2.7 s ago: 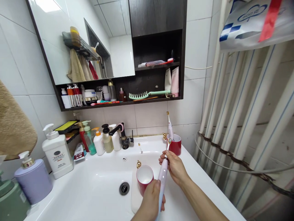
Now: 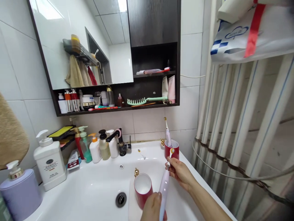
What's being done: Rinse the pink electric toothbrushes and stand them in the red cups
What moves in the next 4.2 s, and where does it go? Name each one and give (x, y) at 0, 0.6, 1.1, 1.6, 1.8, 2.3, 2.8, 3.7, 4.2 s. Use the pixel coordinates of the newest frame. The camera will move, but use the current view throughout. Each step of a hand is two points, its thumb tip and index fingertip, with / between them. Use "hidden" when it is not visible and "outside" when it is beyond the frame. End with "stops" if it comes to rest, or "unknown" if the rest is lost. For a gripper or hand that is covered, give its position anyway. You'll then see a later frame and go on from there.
pink and blue electric toothbrush handle: (164, 192) (164, 190) (162, 190) (161, 189) (158, 189) (145, 177) (148, 153) (156, 140) (156, 140)
red cup with gold ornament: (143, 189) (143, 189) (143, 189) (143, 189) (143, 189) (147, 194) (155, 164) (156, 150) (156, 150)
white brush head with yellow-green bristles: (170, 157) (168, 155) (167, 154) (165, 155) (162, 153) (143, 148) (141, 132) (155, 123) (155, 123)
left hand: (159, 191)/(164, 204) (158, 191)/(165, 205) (156, 188)/(165, 203) (155, 187)/(164, 200) (154, 183)/(160, 194) (143, 199)/(145, 192) (154, 166)/(154, 165) (153, 143)/(147, 133) (142, 138)/(151, 149)
right hand: (167, 157)/(169, 162) (165, 159)/(169, 166) (165, 158)/(165, 165) (163, 159)/(162, 166) (159, 163)/(156, 167) (142, 159)/(142, 165) (157, 158)/(156, 150) (162, 148)/(166, 135) (161, 142)/(156, 150)

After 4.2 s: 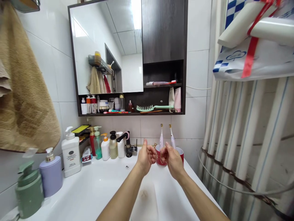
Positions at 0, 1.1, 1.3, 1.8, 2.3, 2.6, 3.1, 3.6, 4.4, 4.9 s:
pink patterned electric toothbrush handle: (173, 144) (166, 174) (151, 174) (144, 184) (160, 195) (162, 196) (162, 196) (153, 187) (150, 184) (165, 198)
red cup with gold ornament: (179, 155) (161, 196) (149, 199) (146, 185) stops
white brush head with pale bristles: (146, 157) (146, 157) (146, 157) (146, 157) (146, 157) (146, 157) (146, 157) (146, 157) (146, 157) (168, 166)
white brush head with yellow bristles: (171, 130) (170, 153) (153, 153) (144, 152) (163, 158) (163, 158) (163, 158) (154, 159) (145, 154) (141, 156)
left hand: (149, 140)/(156, 150) (165, 174)/(161, 164) (154, 170)/(154, 168) (148, 170)/(148, 169) (158, 183)/(165, 193) (160, 185)/(165, 197) (164, 190)/(164, 194) (156, 179)/(155, 186) (152, 174)/(152, 182) (169, 196)/(168, 200)
right hand: (165, 145)/(160, 151) (162, 191)/(158, 187) (150, 192)/(145, 185) (154, 171)/(152, 167) (162, 162)/(159, 164) (162, 163)/(161, 164) (162, 163)/(159, 163) (155, 162)/(154, 162) (148, 156)/(148, 158) (165, 165)/(166, 169)

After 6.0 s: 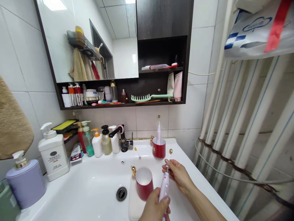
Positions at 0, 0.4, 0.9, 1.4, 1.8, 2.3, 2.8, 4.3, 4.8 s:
pink patterned electric toothbrush handle: (164, 195) (166, 196) (166, 195) (164, 195) (163, 194) (162, 192) (162, 189) (142, 171) (180, 151)
red cup with gold ornament: (144, 183) (144, 183) (144, 183) (144, 183) (144, 183) (144, 183) (144, 183) (146, 187) (182, 165)
white brush head with pale bristles: (169, 159) (166, 157) (170, 159) (169, 159) (168, 156) (167, 155) (169, 155) (135, 154) (181, 127)
left hand: (169, 196)/(168, 199) (169, 195)/(168, 200) (170, 196)/(168, 200) (169, 195)/(167, 199) (168, 194)/(166, 197) (166, 192)/(167, 193) (168, 197)/(165, 197) (145, 190)/(149, 189) (182, 168)/(182, 169)
right hand: (165, 159)/(167, 164) (164, 160)/(165, 166) (165, 159)/(167, 164) (165, 159)/(167, 164) (167, 158)/(166, 162) (165, 159)/(165, 164) (166, 158)/(166, 165) (140, 159)/(141, 162) (186, 156)/(184, 151)

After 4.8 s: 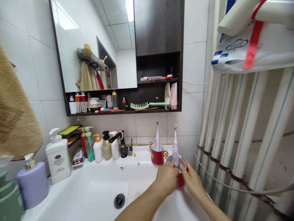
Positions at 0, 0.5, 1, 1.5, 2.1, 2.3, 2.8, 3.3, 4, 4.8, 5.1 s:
pink and blue electric toothbrush handle: (157, 144) (157, 144) (157, 144) (157, 144) (144, 173) (152, 170) (153, 192) (158, 197) stops
pink patterned electric toothbrush handle: (175, 157) (178, 147) (170, 142) stops
red cup with gold ornament: (157, 155) (157, 155) (157, 155) (159, 156) (142, 196) (142, 198) (139, 192) stops
red cup with gold ornament: (178, 172) (176, 159) (173, 158) stops
white brush head with pale bristles: (175, 134) (183, 131) (169, 128) stops
white brush head with yellow-green bristles: (158, 127) (158, 127) (158, 127) (157, 128) (152, 144) (165, 139) (158, 155) (162, 161) (164, 162) stops
left hand: (177, 175)/(177, 176) (174, 155)/(173, 155) (170, 153)/(170, 152) (157, 157)/(158, 156) (138, 201)/(142, 201) (137, 199)/(141, 195) (151, 184)/(156, 194) (157, 193)/(160, 201) (158, 194)/(160, 203) stops
right hand: (180, 163)/(180, 158) (179, 152)/(181, 148) (168, 141)/(168, 142) (174, 139)/(173, 137) (144, 163)/(144, 164) (152, 158)/(151, 159) (159, 164)/(153, 164) (160, 165)/(158, 167) (161, 165)/(160, 168) stops

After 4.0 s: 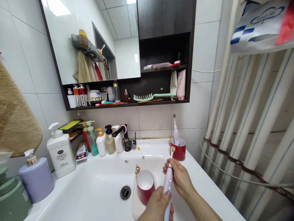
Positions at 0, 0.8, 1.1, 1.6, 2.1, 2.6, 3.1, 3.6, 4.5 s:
pink and blue electric toothbrush handle: (168, 192) (167, 192) (167, 192) (167, 193) (167, 194) (167, 194) (156, 184) (154, 175) (173, 194)
white brush head with yellow-green bristles: (172, 155) (173, 156) (174, 156) (174, 157) (172, 156) (173, 155) (154, 151) (140, 148) (144, 150)
white brush head with yellow bristles: (141, 152) (141, 152) (141, 152) (141, 152) (141, 152) (141, 152) (141, 152) (141, 152) (178, 158)
left hand: (168, 189)/(170, 196) (169, 190)/(169, 198) (170, 190)/(169, 197) (166, 187)/(169, 197) (166, 187)/(169, 196) (166, 186)/(169, 195) (151, 171)/(159, 181) (148, 168)/(154, 175) (170, 194)/(175, 203)
right hand: (170, 159)/(168, 162) (170, 159)/(169, 161) (171, 158)/(169, 161) (170, 158)/(170, 161) (170, 158)/(169, 160) (170, 158)/(168, 158) (157, 157)/(155, 157) (141, 151)/(141, 150) (177, 156)/(176, 159)

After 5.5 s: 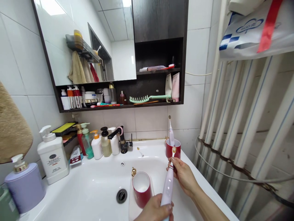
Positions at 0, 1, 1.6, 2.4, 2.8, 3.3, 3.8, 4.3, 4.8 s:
pink and blue electric toothbrush handle: (168, 192) (166, 192) (167, 192) (168, 193) (168, 193) (167, 192) (166, 192) (164, 191) (162, 189)
white brush head with yellow bristles: (173, 157) (169, 155) (172, 156) (174, 158) (174, 157) (173, 157) (172, 155) (169, 153) (167, 152)
left hand: (171, 203)/(171, 205) (170, 200)/(169, 202) (171, 204)/(169, 205) (173, 205)/(170, 206) (172, 205)/(169, 205) (173, 205)/(169, 206) (173, 203)/(169, 204) (170, 200)/(167, 201) (169, 198)/(166, 199)
right hand: (171, 158)/(169, 161) (167, 161)/(165, 166) (169, 159)/(168, 165) (173, 156)/(170, 161) (171, 157)/(170, 163) (170, 158)/(168, 164) (169, 159)/(167, 165) (165, 162)/(163, 167) (167, 160)/(163, 165)

